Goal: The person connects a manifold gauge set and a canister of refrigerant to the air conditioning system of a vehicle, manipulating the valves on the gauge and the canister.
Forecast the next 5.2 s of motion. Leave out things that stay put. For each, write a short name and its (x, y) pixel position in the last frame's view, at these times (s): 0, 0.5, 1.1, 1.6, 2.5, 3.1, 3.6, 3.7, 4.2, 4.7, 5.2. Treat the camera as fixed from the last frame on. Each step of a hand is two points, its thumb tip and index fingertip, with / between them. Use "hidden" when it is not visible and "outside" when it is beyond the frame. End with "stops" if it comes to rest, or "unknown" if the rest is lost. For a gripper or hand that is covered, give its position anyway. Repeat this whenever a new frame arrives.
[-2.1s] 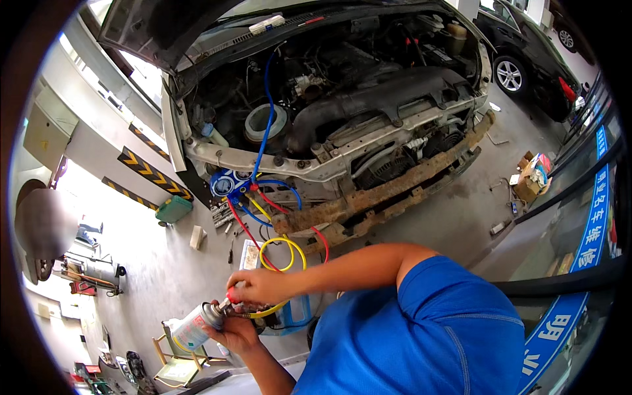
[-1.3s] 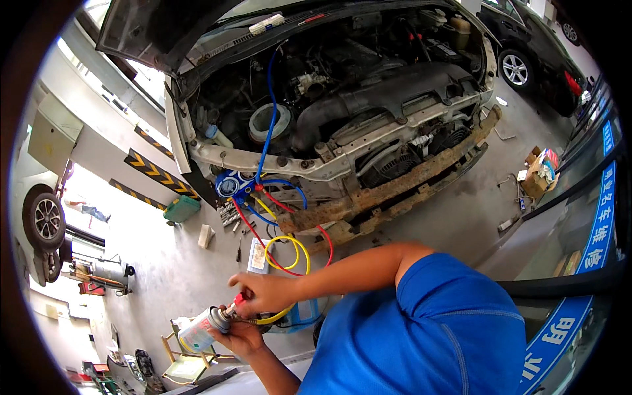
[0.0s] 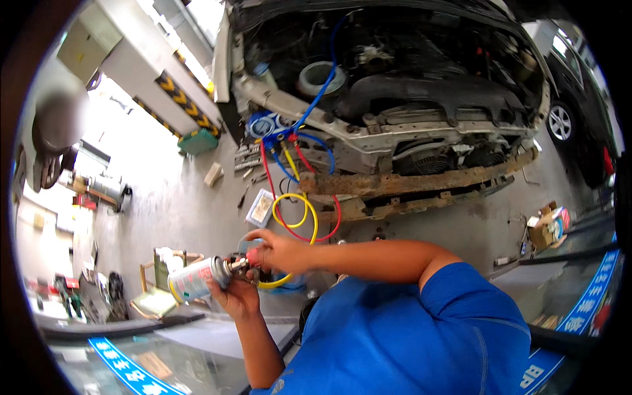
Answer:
silver refrigerant canister: (199, 279) (200, 295) (204, 295) (203, 296) (205, 321) (184, 351) (163, 346) (161, 344) (160, 337) (160, 335) (162, 332)
can tap valve with red knob: (245, 261) (244, 277) (250, 272) (248, 275) (230, 284) (196, 315) (182, 318) (180, 317) (179, 311) stops
yellow charging hose: (310, 208) (294, 214) (283, 219) (278, 222) (287, 206) (269, 213) (267, 227) (265, 227) (264, 227) (261, 228) (256, 226)
left hand: (206, 282)/(217, 261) (207, 298)/(216, 275) (211, 297)/(223, 274) (210, 298)/(221, 276) (211, 315)/(211, 299) (181, 347)/(180, 335) (160, 344)/(163, 333) (157, 341)/(161, 330) (156, 334)/(159, 324) stops
right hand: (252, 258)/(248, 253) (258, 280)/(247, 267) (265, 281)/(256, 270) (260, 281)/(247, 266) (313, 170)/(310, 180) (263, 142)/(268, 152) (268, 144)/(279, 151) (267, 144)/(279, 150) (266, 147)/(277, 151) (267, 142)/(277, 148) (283, 142)/(291, 142)

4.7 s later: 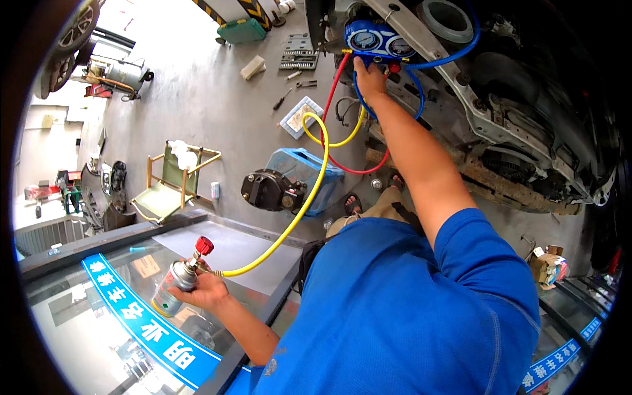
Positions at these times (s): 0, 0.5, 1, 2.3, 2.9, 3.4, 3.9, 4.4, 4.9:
can tap valve with red knob: (199, 254) (202, 258) (204, 266) (199, 256) stops
blue manifold gauge set: (378, 42) (389, 52) (391, 52) (389, 53) (391, 57) (392, 56) (389, 52) (380, 46) (381, 47)
left hand: (169, 290)/(173, 268) (172, 295)/(174, 272) (176, 302)/(179, 277) (169, 295)/(172, 268) (170, 295)/(173, 266) (173, 296)/(175, 268) stops
right hand: (357, 60)/(362, 69) (376, 68)/(380, 69) (384, 66)/(383, 68) (359, 52)/(373, 66) (358, 53)/(374, 67) (357, 52)/(375, 65) (357, 53)/(374, 64) (361, 55)/(368, 69) (358, 56)/(370, 68)

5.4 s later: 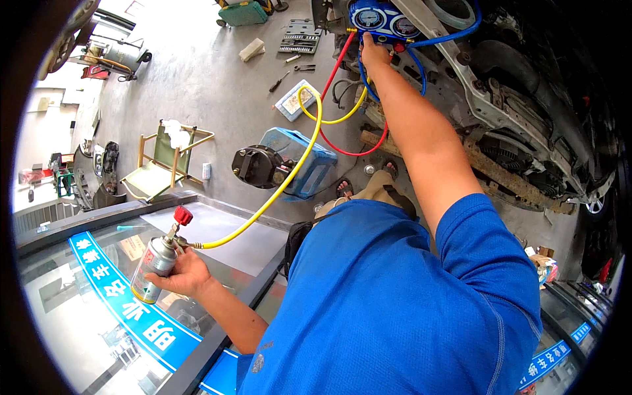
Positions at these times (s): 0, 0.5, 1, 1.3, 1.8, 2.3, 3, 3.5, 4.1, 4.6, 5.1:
silver refrigerant canister: (153, 270) (153, 268) (152, 267) (152, 267) (141, 254) (136, 236) (130, 228) stops
can tap valve with red knob: (178, 224) (179, 223) (179, 223) (180, 222) (173, 209) (176, 193) (174, 186) stops
left hand: (148, 275)/(149, 252) (148, 273)/(147, 254) (147, 273)/(146, 253) (146, 272)/(144, 254) (135, 257)/(134, 236) (129, 238)/(128, 220) (124, 230)/(123, 211) (125, 226)/(126, 207) (131, 225)/(132, 214) stops
right hand: (366, 33)/(360, 50) (360, 34)/(367, 45) (355, 35)/(372, 45) (341, 65)/(349, 76) (383, 152)/(384, 160) (396, 195)/(404, 201) (413, 191)/(414, 196) (414, 188)/(415, 198) (409, 183)/(411, 192) (414, 179)/(414, 187) (413, 182)/(415, 188)

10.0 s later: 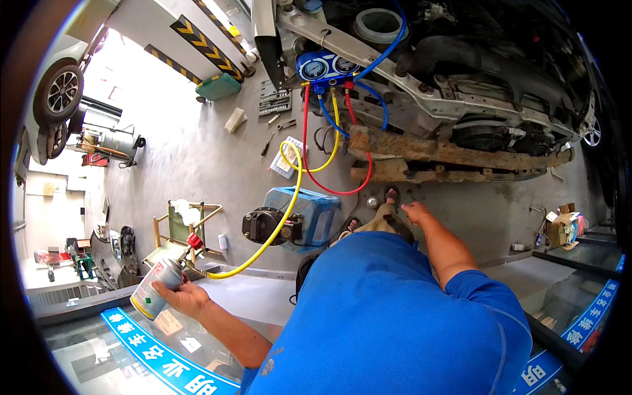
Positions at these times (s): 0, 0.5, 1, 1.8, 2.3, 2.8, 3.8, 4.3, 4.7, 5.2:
silver refrigerant canister: (155, 288) (155, 286) (138, 304) (190, 254) (149, 282) (169, 311) (192, 324) (186, 322) (202, 296) (387, 242)
can tap valve with red knob: (189, 248) (190, 246) (164, 258) (239, 222) (181, 231) (191, 263) (216, 280) (211, 278) (223, 248) (348, 196)
yellow charging hose: (298, 182) (301, 179) (294, 178) (302, 165) (274, 170) (263, 212) (281, 191) (283, 189) (282, 182) (316, 149)
left hand: (153, 284)/(150, 278) (153, 282)/(150, 275) (135, 302)/(132, 287) (181, 276)/(162, 257) (152, 285)/(144, 269) (171, 306)/(159, 297) (196, 317)/(183, 312) (191, 319)/(179, 315) (221, 279)/(191, 280) (345, 220)/(342, 201)
right hand: (402, 206)/(406, 211) (402, 206)/(407, 211) (402, 206)/(407, 210) (407, 191)/(413, 194) (404, 181)/(404, 182) (414, 180)/(414, 181) (313, 89)/(336, 84) (323, 82)/(317, 94) (298, 151)/(295, 171) (377, 242)/(359, 199)

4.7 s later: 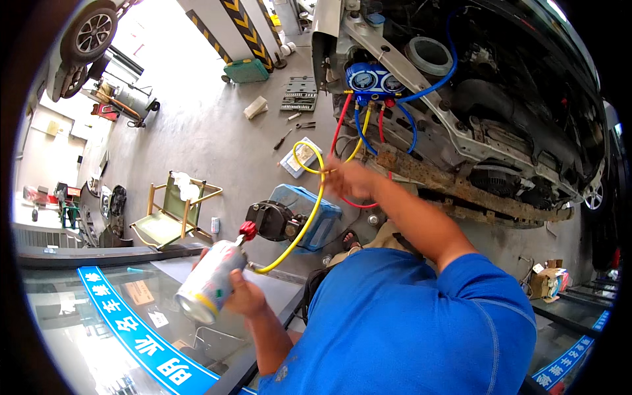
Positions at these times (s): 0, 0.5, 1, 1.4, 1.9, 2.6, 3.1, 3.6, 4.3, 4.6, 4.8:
silver refrigerant canister: (210, 281) (404, 263) (452, 272) (463, 278) (461, 240) (457, 232) (451, 233) (452, 236) (432, 235) (427, 232) (432, 227)
can tap valve with red knob: (244, 235) (377, 212) (420, 234) (435, 246) (424, 215) (415, 203) (409, 205) (398, 203) (389, 202) (378, 194) (366, 192)
yellow charging hose: (322, 183) (357, 159) (371, 185) (388, 206) (386, 194) (389, 187) (402, 183) (401, 184) (392, 183) (362, 175) (340, 172)
left hand: (237, 268)/(199, 261) (368, 234)/(368, 215) (434, 250)/(429, 247) (451, 259)/(435, 264) (443, 223)/(428, 231) (430, 207)/(421, 222) (421, 209)/(416, 223) (409, 205)/(403, 221) (402, 206)/(394, 219) (395, 203)/(385, 217) (383, 195)/(381, 210)
right hand: (333, 155)/(324, 174) (398, 261)/(385, 216) (465, 283)/(439, 263) (472, 291)/(455, 263) (488, 241)/(465, 244) (475, 252)/(466, 232) (465, 246)/(464, 227) (465, 249)/(462, 229) (450, 236)/(435, 235) (443, 242)/(440, 231) (450, 237)/(441, 231)

